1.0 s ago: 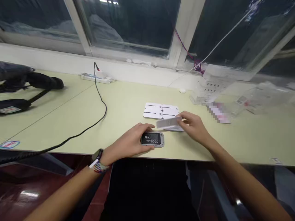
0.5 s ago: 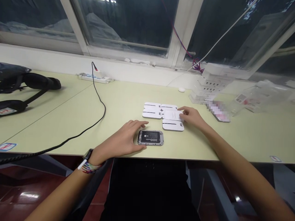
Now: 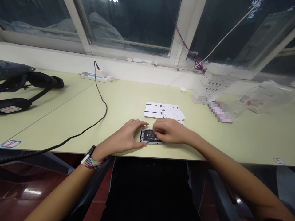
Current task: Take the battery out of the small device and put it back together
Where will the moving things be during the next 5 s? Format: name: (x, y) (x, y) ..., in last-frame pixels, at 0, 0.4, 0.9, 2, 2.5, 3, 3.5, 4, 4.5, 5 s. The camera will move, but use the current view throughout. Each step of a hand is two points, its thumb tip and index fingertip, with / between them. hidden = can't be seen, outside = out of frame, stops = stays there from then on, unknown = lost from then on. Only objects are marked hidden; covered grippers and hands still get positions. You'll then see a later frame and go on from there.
black 3000mAh battery: (151, 136) (148, 137) (146, 137) (166, 132) (172, 135) (172, 135) (172, 135) (170, 134) (158, 131) (153, 136)
left hand: (146, 144)/(149, 126) (146, 144)/(146, 135) (147, 145)/(147, 134) (147, 145)/(149, 131) stops
right hand: (158, 132)/(159, 135) (146, 137)/(148, 140) (145, 138)/(148, 140) (171, 136)/(168, 127) (181, 140)/(179, 129) (180, 141)/(178, 130) (180, 141)/(178, 130) (177, 138)/(174, 121) (160, 138)/(152, 113) (152, 141)/(142, 133)

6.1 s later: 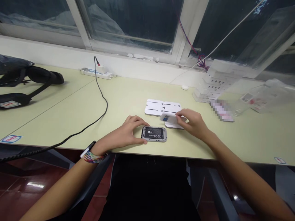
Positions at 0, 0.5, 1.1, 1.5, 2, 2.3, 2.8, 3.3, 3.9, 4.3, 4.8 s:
white back cover: (171, 119) (154, 132) (154, 132) (154, 132) (154, 133) (154, 133) (154, 133) (154, 133) (154, 133) (156, 135) (156, 136)
left hand: (148, 143)/(150, 128) (148, 143)/(150, 128) (148, 141)/(150, 128) (147, 141)/(151, 129) (147, 139)/(151, 130) (144, 140)/(151, 131) (145, 134)/(151, 130) (147, 138)/(151, 131) (146, 138)/(150, 130) (148, 135)/(147, 132) (149, 136)/(146, 136)
right hand: (177, 117)/(175, 121) (157, 124)/(158, 129) (161, 133)/(159, 128) (166, 140)/(161, 133) (165, 140)/(161, 133) (166, 140)/(161, 133) (166, 140)/(161, 134) (165, 139)/(161, 134) (165, 137)/(160, 132) (166, 135)/(162, 129) (165, 133)/(166, 135)

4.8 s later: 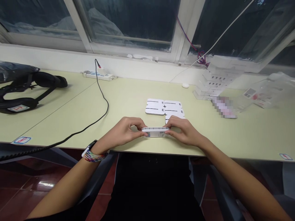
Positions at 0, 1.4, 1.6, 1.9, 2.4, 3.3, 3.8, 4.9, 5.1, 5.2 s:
small white device body: (155, 130) (158, 98) (157, 97) (155, 96) (155, 98) (155, 103) stops
small white device body: (155, 110) (155, 110) (155, 110) (155, 110) (155, 110) (154, 121) (151, 125) (151, 132) stops
left hand: (149, 134)/(147, 134) (147, 125)/(147, 112) (149, 131)/(151, 115) (149, 133)/(152, 116) (149, 132)/(153, 117) (148, 131)/(153, 125) (148, 133)/(152, 128) (148, 136)/(156, 123) stops
right hand: (166, 131)/(167, 133) (159, 103)/(159, 99) (158, 100)/(157, 97) (159, 99)/(155, 96) (161, 101)/(155, 99) (161, 106)/(155, 104) (158, 135)/(155, 129) (164, 134)/(156, 130) stops

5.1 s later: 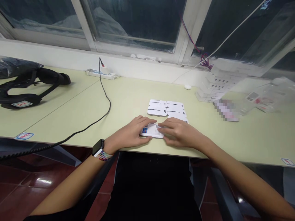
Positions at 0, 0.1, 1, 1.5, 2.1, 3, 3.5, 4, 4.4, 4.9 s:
white back cover: (153, 130) (153, 130) (149, 132) (150, 134) (178, 113) (175, 109) stops
black 3000mAh battery: hidden hidden hidden hidden (151, 131) (148, 131) (149, 132) (150, 133) (155, 136) (159, 129)
left hand: (150, 137)/(157, 122) (151, 137)/(158, 123) (148, 140)/(157, 125) (151, 142)/(157, 124) (154, 140)/(156, 117) (145, 138)/(150, 117) stops
right hand: (165, 135)/(159, 132) (164, 135)/(159, 133) (159, 135)/(157, 138) (162, 137)/(158, 135) (185, 113)/(185, 112) (146, 132)/(148, 135) (145, 132)/(147, 134) (146, 133)/(149, 133) (148, 131)/(151, 130) (157, 131)/(158, 128)

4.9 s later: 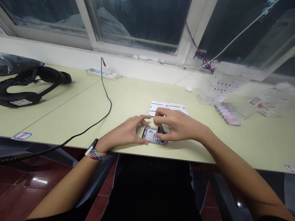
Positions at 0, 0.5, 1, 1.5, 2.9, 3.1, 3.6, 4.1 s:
black 3000mAh battery: (161, 132) (175, 136) (174, 137) (174, 137) (165, 130) (164, 129) (162, 129) (155, 135)
right hand: (159, 134)/(160, 131) (183, 142)/(179, 134) (181, 143)/(178, 132) (181, 143)/(178, 133) (168, 133)/(165, 118) (166, 133)/(160, 115) (162, 134)/(154, 116) (152, 139)/(146, 134)

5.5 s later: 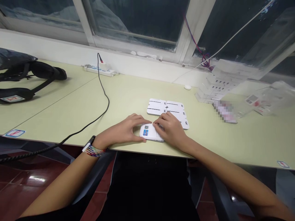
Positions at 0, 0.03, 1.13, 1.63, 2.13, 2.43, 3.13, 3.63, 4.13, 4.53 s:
small white device body: (153, 136) (153, 136) (154, 136) (155, 132) (155, 133) (156, 134) (151, 131) (159, 108) (157, 97) (157, 99)
white back cover: (152, 131) (152, 132) (153, 133) (154, 136) (156, 138) (156, 138) hidden hidden hidden hidden
left hand: (148, 141)/(154, 124) (148, 141)/(154, 124) (148, 133)/(153, 126) (147, 134)/(150, 130) (148, 136)/(147, 134) (148, 139)/(143, 138) (138, 128)/(152, 127) (138, 124)/(148, 112) (144, 127)/(153, 116) (143, 127)/(152, 120)
right hand: (155, 123)/(153, 126) (156, 123)/(154, 125) (163, 139)/(159, 136) (165, 137)/(161, 130) (166, 137)/(165, 137) (165, 140)/(165, 138) (159, 144)/(154, 129) (161, 112)/(161, 108) (160, 98)/(158, 98) (161, 101)/(158, 100)

